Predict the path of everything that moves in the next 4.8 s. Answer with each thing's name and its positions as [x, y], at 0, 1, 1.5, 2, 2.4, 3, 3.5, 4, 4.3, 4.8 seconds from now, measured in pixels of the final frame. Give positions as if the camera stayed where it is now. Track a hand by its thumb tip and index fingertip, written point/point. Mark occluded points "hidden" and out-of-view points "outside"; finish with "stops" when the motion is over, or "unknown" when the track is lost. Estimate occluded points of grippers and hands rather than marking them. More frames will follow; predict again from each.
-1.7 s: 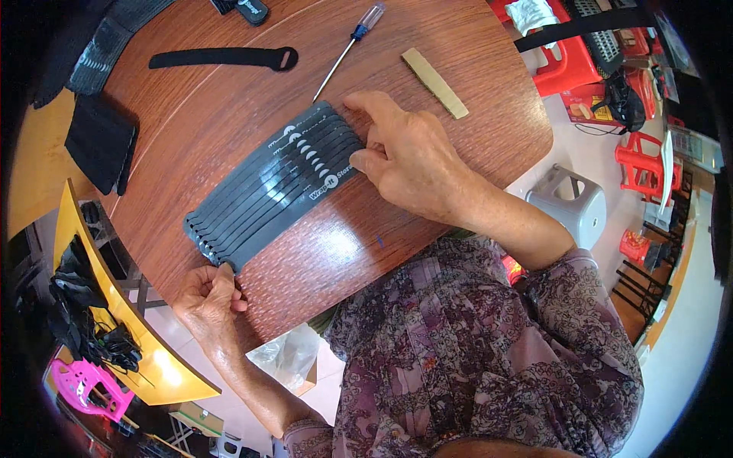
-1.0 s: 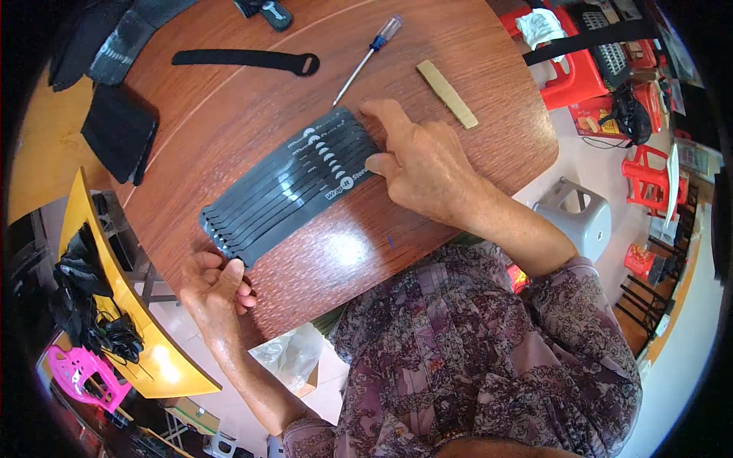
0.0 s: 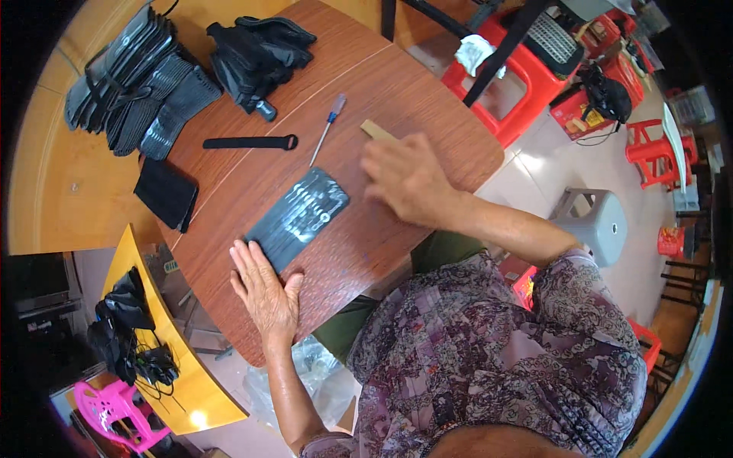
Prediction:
tan rectangular strip: [381, 136] [326, 191] [326, 189] [276, 241] [260, 256] [255, 254] [309, 206] [330, 190] [329, 189] [354, 172]
left hand: [302, 271]/[252, 243] [269, 271]/[237, 256] [264, 271]/[235, 255] [255, 283]/[235, 263] stops
right hand: [374, 195]/[371, 163] [330, 182]/[342, 176] [330, 178]/[342, 172] [288, 224]/[299, 220] [267, 239]/[279, 239] [262, 238]/[270, 232] [312, 199]/[326, 198] [334, 182]/[346, 184] [334, 184]/[346, 183] [355, 167]/[368, 168]

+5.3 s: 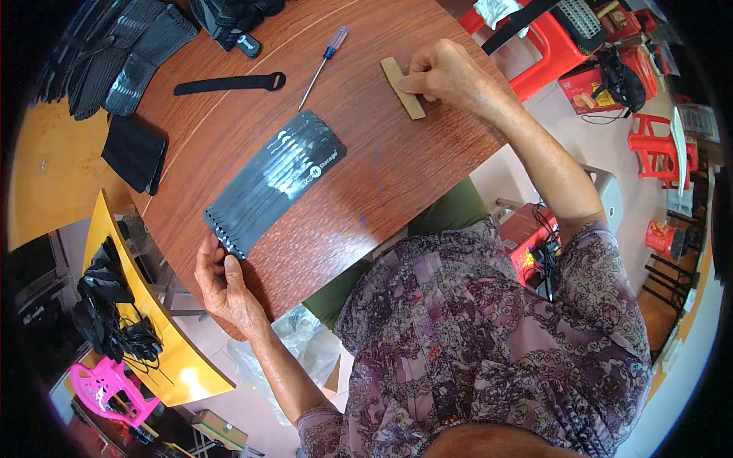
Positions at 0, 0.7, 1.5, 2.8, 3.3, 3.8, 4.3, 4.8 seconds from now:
left hand: [230, 256]/[205, 241] [212, 258]/[192, 244] [293, 153]/[282, 126] [308, 152]/[288, 122] [318, 144]/[289, 123] stops
right hand: [403, 86]/[418, 85] [359, 151]/[361, 136] [348, 165]/[350, 144] [348, 162]/[356, 145] [348, 159]/[351, 140] [341, 157]/[349, 142] [339, 153]/[346, 145] [355, 144]/[352, 124]

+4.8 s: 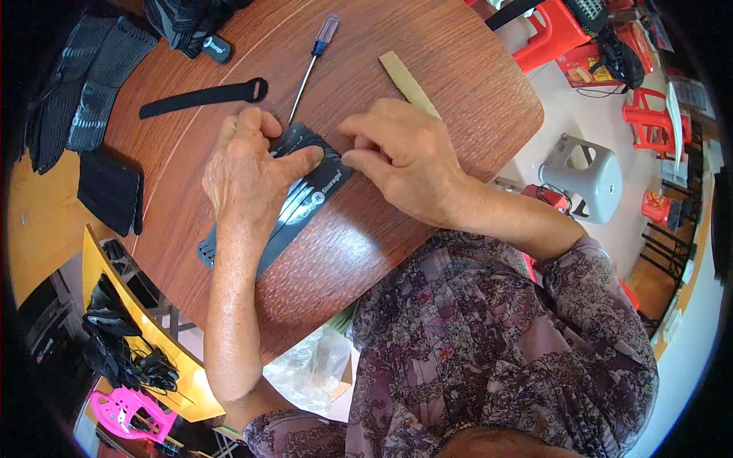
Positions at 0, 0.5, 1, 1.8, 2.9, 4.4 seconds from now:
right hand: [353, 155]/[348, 134] [346, 170]/[351, 159] [338, 164]/[345, 156] [340, 180]/[337, 158] [346, 167]/[346, 148] [338, 172]/[348, 157]

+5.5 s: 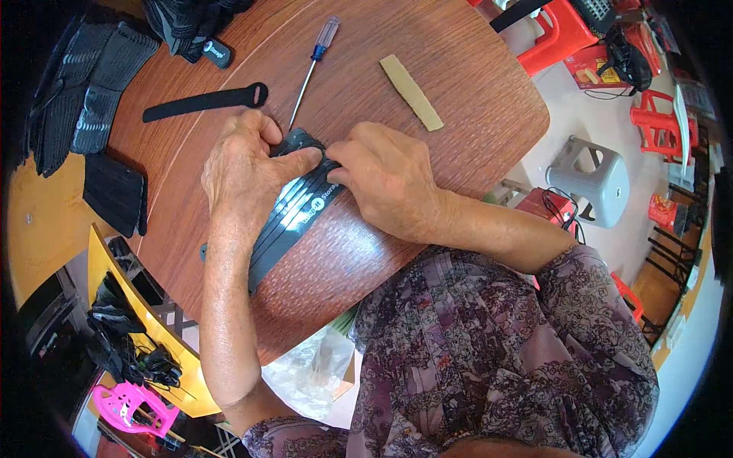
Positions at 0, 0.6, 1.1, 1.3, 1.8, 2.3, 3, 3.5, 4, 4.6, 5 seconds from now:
sheet of overlapping black cable straps: [275, 206] [270, 206] [271, 206] [269, 207] [273, 209] [271, 208] [269, 209] [267, 211] [270, 205] [271, 209] [261, 223]
left hand: [310, 159]/[273, 146] [307, 159]/[270, 145] [312, 157]/[272, 143] [311, 159]/[271, 145] [311, 160]/[272, 144] [313, 155]/[273, 141] [318, 152]/[277, 139] [323, 152]/[280, 140] [317, 155]/[278, 143] [276, 133]/[268, 135] [288, 188]/[270, 151]
right hand: [337, 176]/[341, 158] [335, 177]/[347, 162] [334, 165]/[342, 162] [333, 171]/[340, 165] [337, 176]/[351, 159] [337, 167]/[346, 161] [330, 189]/[347, 177] [315, 236]/[331, 238] [297, 303]/[314, 297] [334, 213]/[355, 210] [333, 229]/[349, 228]

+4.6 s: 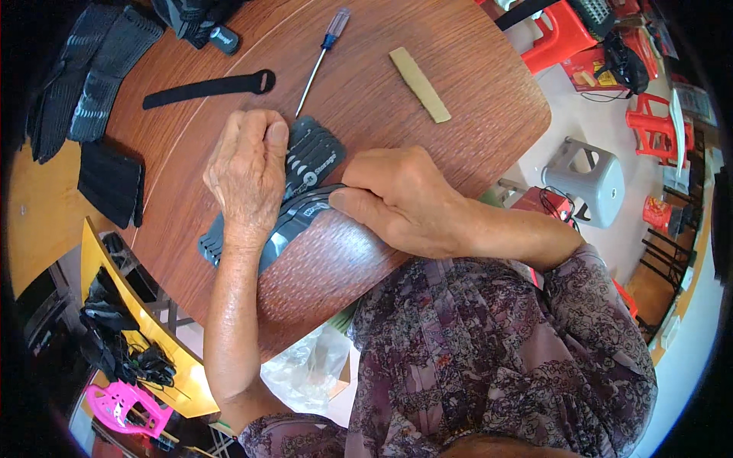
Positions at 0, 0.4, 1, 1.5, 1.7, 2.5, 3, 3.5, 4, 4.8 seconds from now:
sheet of overlapping black cable straps: [275, 198] [263, 213] [264, 211] [276, 205] [279, 203] stops
left hand: [282, 121]/[273, 123] [291, 179]/[274, 140] [295, 185]/[279, 127] [297, 175]/[282, 132] stops
right hand: [341, 203]/[361, 201] [339, 220]/[355, 218] [300, 315]/[304, 302] [344, 199]/[367, 196] [344, 176]/[365, 176] [349, 161]/[368, 165] [351, 169]/[356, 166] [354, 158]/[361, 156] [354, 162]/[361, 158] [354, 164]/[357, 158]

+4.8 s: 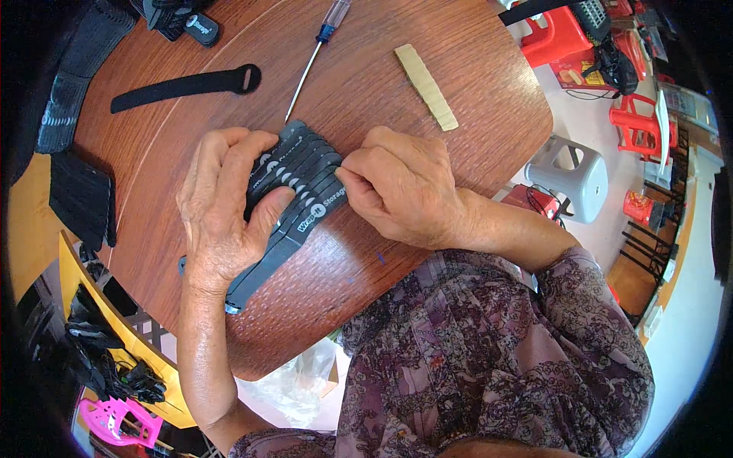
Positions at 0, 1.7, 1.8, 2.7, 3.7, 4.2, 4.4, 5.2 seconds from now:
left hand: [288, 190]/[268, 140] [301, 163]/[269, 138] [301, 162]/[269, 138] [304, 163]/[267, 132] [304, 163]/[259, 140] [308, 160]/[265, 132] [312, 162]/[274, 126] [304, 162]/[267, 131]
right hand: [348, 173]/[353, 169] [351, 174]/[356, 172] [351, 174]/[356, 172] [353, 183]/[370, 174] [347, 193]/[362, 181] [346, 192]/[362, 181] [350, 189]/[361, 186] [340, 184]/[353, 170]

